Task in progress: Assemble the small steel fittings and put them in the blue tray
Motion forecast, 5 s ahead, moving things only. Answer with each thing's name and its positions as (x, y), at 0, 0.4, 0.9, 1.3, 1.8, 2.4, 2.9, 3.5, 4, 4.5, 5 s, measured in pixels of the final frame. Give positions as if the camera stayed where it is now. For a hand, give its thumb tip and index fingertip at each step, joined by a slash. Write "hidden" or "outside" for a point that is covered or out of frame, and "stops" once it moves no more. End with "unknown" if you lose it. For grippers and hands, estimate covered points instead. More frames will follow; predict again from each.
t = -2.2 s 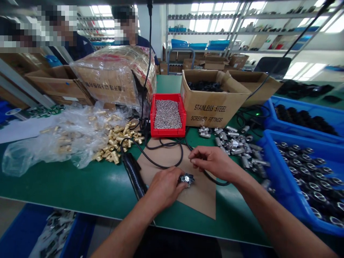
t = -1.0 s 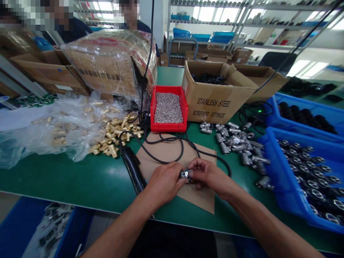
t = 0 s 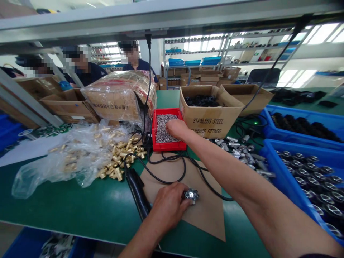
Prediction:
black electric screwdriver: (139, 194) (139, 194) (139, 194) (139, 194) (139, 194) (139, 194) (139, 194) (139, 194) (139, 194) (139, 194) (143, 205)
left hand: (190, 201)/(191, 194) (191, 202)/(192, 194) (192, 201)/(191, 196) (191, 201)/(189, 196) (190, 200)/(188, 195) (189, 200)/(190, 194) (190, 200)/(190, 195) (191, 201)/(187, 198) (191, 202)/(188, 197) (191, 200)/(190, 194) (157, 185)/(150, 171)
right hand: (168, 129)/(169, 129) (170, 133)/(169, 132) (194, 181)/(192, 180) (189, 191)/(192, 191) (186, 191)/(190, 189) (168, 138)/(167, 135) (169, 134)/(168, 135) (190, 198)/(190, 201) (188, 198)/(189, 192) (189, 197)/(186, 189) (190, 203)/(185, 192)

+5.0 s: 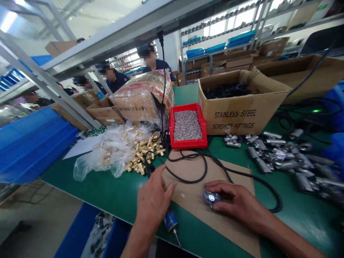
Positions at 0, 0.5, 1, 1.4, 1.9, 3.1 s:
steel fitting with black plate: (211, 198) (210, 197) (216, 197) (216, 198) (214, 196) (222, 198)
black electric screwdriver: (161, 201) (150, 191) (175, 172) (176, 179) (170, 168) (181, 169)
left hand: (175, 184)/(167, 168) (163, 184)/(160, 170) (210, 177)/(201, 159) (216, 184)/(211, 172) (210, 172)/(202, 157) (221, 178)/(216, 164)

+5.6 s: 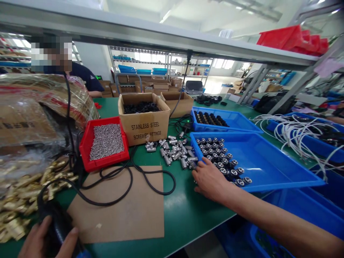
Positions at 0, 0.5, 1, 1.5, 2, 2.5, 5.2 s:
black electric screwdriver: hidden hidden (64, 238) (58, 230) stops
steel tee fitting: (197, 182) (189, 188) (116, 224) (121, 223) (126, 219) (129, 216) hidden
right hand: (195, 186)/(197, 176) (193, 185)/(189, 184) (129, 222)/(115, 226) (119, 238)/(109, 223) unknown

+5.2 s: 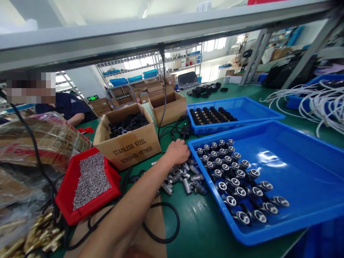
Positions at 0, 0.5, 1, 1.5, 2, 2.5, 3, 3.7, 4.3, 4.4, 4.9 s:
left hand: (190, 150)/(186, 152) (183, 152)/(188, 154) (181, 156)/(183, 154) outside outside outside outside outside outside stops

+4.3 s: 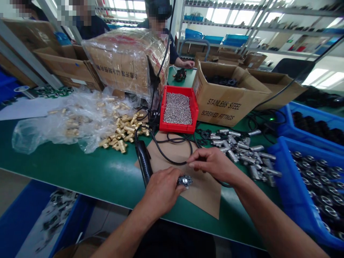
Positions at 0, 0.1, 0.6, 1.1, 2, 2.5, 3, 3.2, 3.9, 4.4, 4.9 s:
right hand: (188, 164)/(188, 164) (190, 178)/(190, 179) (186, 179)/(191, 178) (185, 180)/(189, 177) (178, 111)/(176, 110) (176, 112)/(178, 109) (177, 113)/(180, 114) (176, 125)/(178, 127) (188, 177)/(187, 178) (184, 141)/(183, 140) (181, 110)/(177, 111)

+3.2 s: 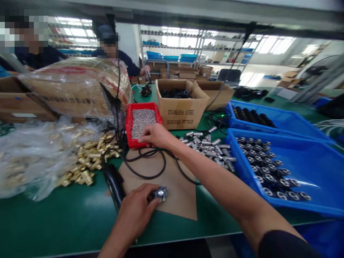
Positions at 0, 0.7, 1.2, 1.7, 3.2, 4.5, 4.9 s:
black electric screwdriver: (115, 187) (115, 187) (115, 187) (115, 187) (115, 187) (95, 185) (95, 190)
left hand: (157, 198)/(160, 190) (157, 199)/(156, 197) (156, 200)/(158, 194) (157, 196)/(160, 192) (153, 199)/(157, 194) (121, 189)/(117, 174) (147, 179)/(137, 162)
right hand: (139, 142)/(142, 143) (157, 189)/(158, 190) (150, 155)/(149, 154) (144, 126)/(142, 127) (155, 195)/(152, 187) (159, 204)/(156, 191) (159, 204)/(156, 189)

